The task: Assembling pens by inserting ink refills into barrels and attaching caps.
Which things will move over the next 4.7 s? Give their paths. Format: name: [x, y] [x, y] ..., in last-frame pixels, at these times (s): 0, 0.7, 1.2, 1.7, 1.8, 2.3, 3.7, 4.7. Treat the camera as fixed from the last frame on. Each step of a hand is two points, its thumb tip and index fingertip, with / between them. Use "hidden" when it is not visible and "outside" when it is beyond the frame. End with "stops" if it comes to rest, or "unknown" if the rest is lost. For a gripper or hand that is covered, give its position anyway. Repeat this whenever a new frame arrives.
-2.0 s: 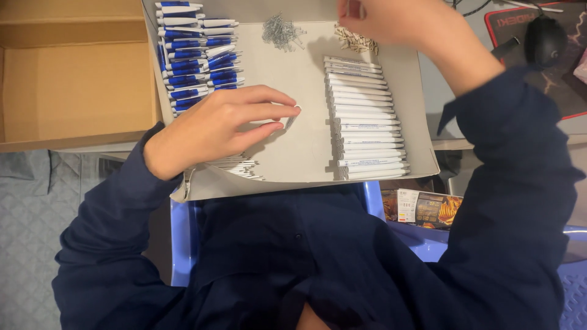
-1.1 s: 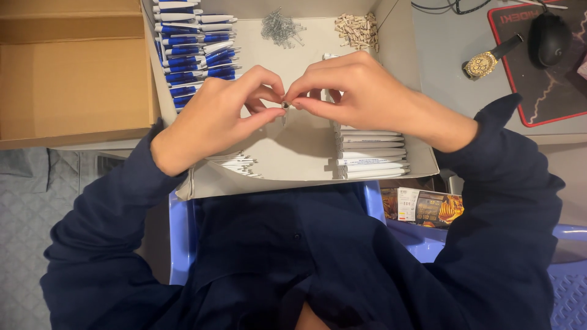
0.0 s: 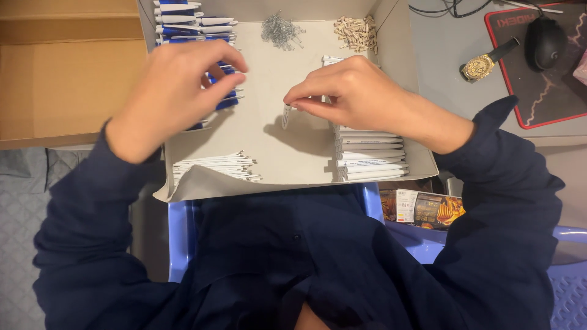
white pen barrel: [286, 116] [288, 113] [291, 115] [292, 118] [292, 116] [303, 90] [310, 97] [302, 114]
blue and white pen top: hidden [227, 103] [229, 106] [235, 106] [237, 104] [248, 78] [264, 97] [242, 118]
small beige plastic pen insert: [287, 101] [290, 94] [297, 102] [298, 108] [299, 106] [292, 82] hidden hidden
left hand: [237, 75]/[239, 75] [212, 105]/[205, 107] [218, 115]/[210, 104] [220, 111]/[216, 102] [222, 109]/[218, 100] [234, 77]/[230, 68] [257, 98]/[259, 95] [253, 121]/[255, 117]
right hand: [294, 105]/[289, 105] [299, 105]/[288, 96] [301, 113]/[299, 104] [299, 118]/[297, 120] [300, 116]/[296, 118] [303, 97]/[313, 102] [300, 103]/[289, 93] [348, 114]/[336, 98]

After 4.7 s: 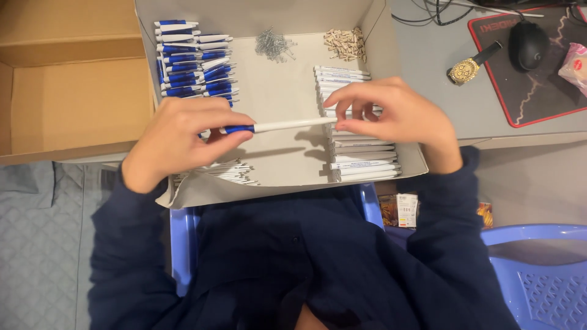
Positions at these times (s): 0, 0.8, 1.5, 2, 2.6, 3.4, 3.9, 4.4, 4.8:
white pen barrel: [295, 124] [304, 122] [304, 122] [305, 121] [305, 121] [306, 121] [307, 120] [300, 107] [300, 104]
blue and white pen top: [238, 129] [252, 130] [253, 129] [253, 127] [254, 129] [255, 130] [254, 128] [250, 116] [249, 111]
left hand: [249, 132]/[250, 128] [259, 134]/[266, 127] [258, 134]/[264, 128] [258, 131]/[264, 127] [259, 133]/[264, 127] [258, 134]/[264, 128] [259, 132]/[263, 125] [251, 116]/[260, 111] [250, 112]/[257, 106]
right hand: [340, 122]/[327, 108] [337, 119]/[331, 114] [337, 119]/[330, 117] [339, 119]/[330, 118] [338, 121]/[331, 120] [339, 118]/[332, 120] [340, 117]/[334, 122] [333, 107]/[322, 106] [331, 105]/[322, 108]

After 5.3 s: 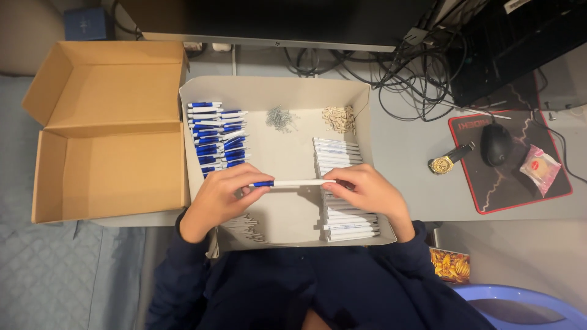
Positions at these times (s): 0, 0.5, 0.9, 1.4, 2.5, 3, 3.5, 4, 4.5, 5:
white pen barrel: [304, 182] [306, 174] [304, 169] stops
blue and white pen top: [262, 184] [266, 179] [264, 171] [266, 173] stops
left hand: [267, 186]/[274, 183] [271, 182]/[276, 177] [268, 174]/[273, 169] [268, 177]/[274, 171] stops
right hand: [329, 183]/[322, 186] [330, 173]/[324, 173] [329, 172]/[320, 163] [332, 167]/[323, 166] [329, 164]/[323, 169] [331, 167]/[322, 162] [332, 168]/[321, 167] [331, 165]/[326, 173] [331, 168]/[322, 162] [332, 167]/[324, 167]

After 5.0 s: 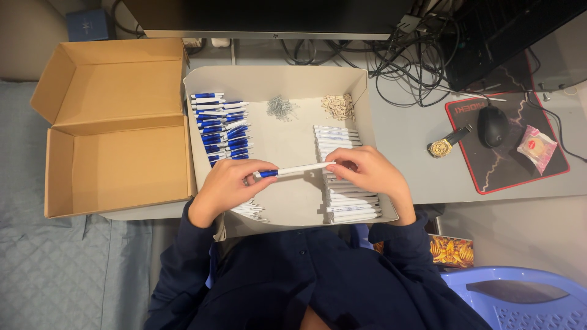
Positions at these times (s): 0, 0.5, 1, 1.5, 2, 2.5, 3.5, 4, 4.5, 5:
right hand: [333, 166]/[326, 166] [333, 165]/[329, 172] [332, 164]/[334, 174] [331, 167]/[330, 172] [330, 166]/[336, 178] [328, 166]/[339, 181] [330, 169]/[328, 176] [329, 170]/[336, 181] [329, 169]/[336, 181] [330, 168]/[326, 174]

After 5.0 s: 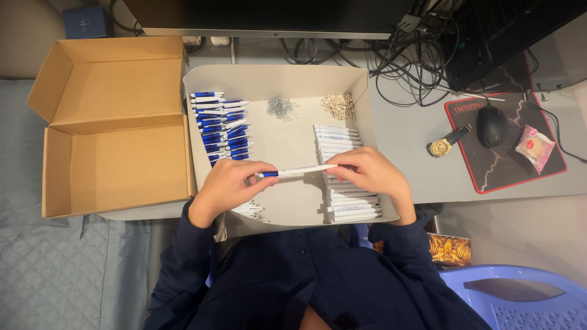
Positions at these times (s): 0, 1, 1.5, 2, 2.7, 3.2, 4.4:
white pen barrel: [306, 170] [306, 171] [306, 170] [306, 171] [150, 163] [182, 170] hidden
blue and white pen top: [269, 174] [269, 173] [268, 173] [267, 171] [140, 119] [177, 139] [182, 139]
left hand: [271, 178]/[276, 173] [271, 178]/[277, 170] [272, 177]/[276, 173] [270, 177]/[275, 168] [146, 124]/[133, 117] [179, 144]/[175, 144] [259, 215]/[254, 212]
right hand: [330, 168]/[326, 174] [329, 166]/[342, 184] [330, 169]/[334, 179] [329, 173]/[339, 183] [328, 170]/[328, 175] stops

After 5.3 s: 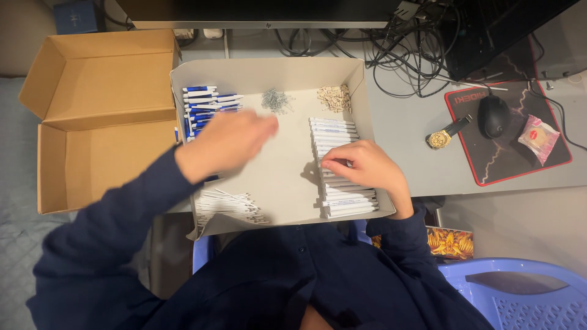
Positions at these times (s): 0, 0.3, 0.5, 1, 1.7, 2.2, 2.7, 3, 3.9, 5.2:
thin white ink refill: hidden hidden hidden hidden [272, 89] [269, 85] [267, 83] [263, 79] [269, 104] [260, 116]
small metal spring: hidden hidden hidden hidden hidden hidden hidden hidden [292, 103] [283, 111]
left hand: [268, 134]/[269, 133] [265, 103]/[261, 95] [264, 104]/[264, 95] [263, 98]/[261, 97] [271, 92]/[268, 93] [268, 89]/[270, 87] [270, 82]/[266, 85] [273, 78]/[268, 83] [282, 104]/[281, 106] [276, 116]/[273, 118]
right hand: [326, 161]/[327, 169] [327, 161]/[328, 169] [328, 161]/[329, 169] [327, 161]/[328, 170] [326, 162]/[326, 169] [326, 160]/[327, 169] [325, 162]/[327, 169] [325, 161]/[326, 168] [296, 106]/[297, 109] [283, 113]/[283, 117]

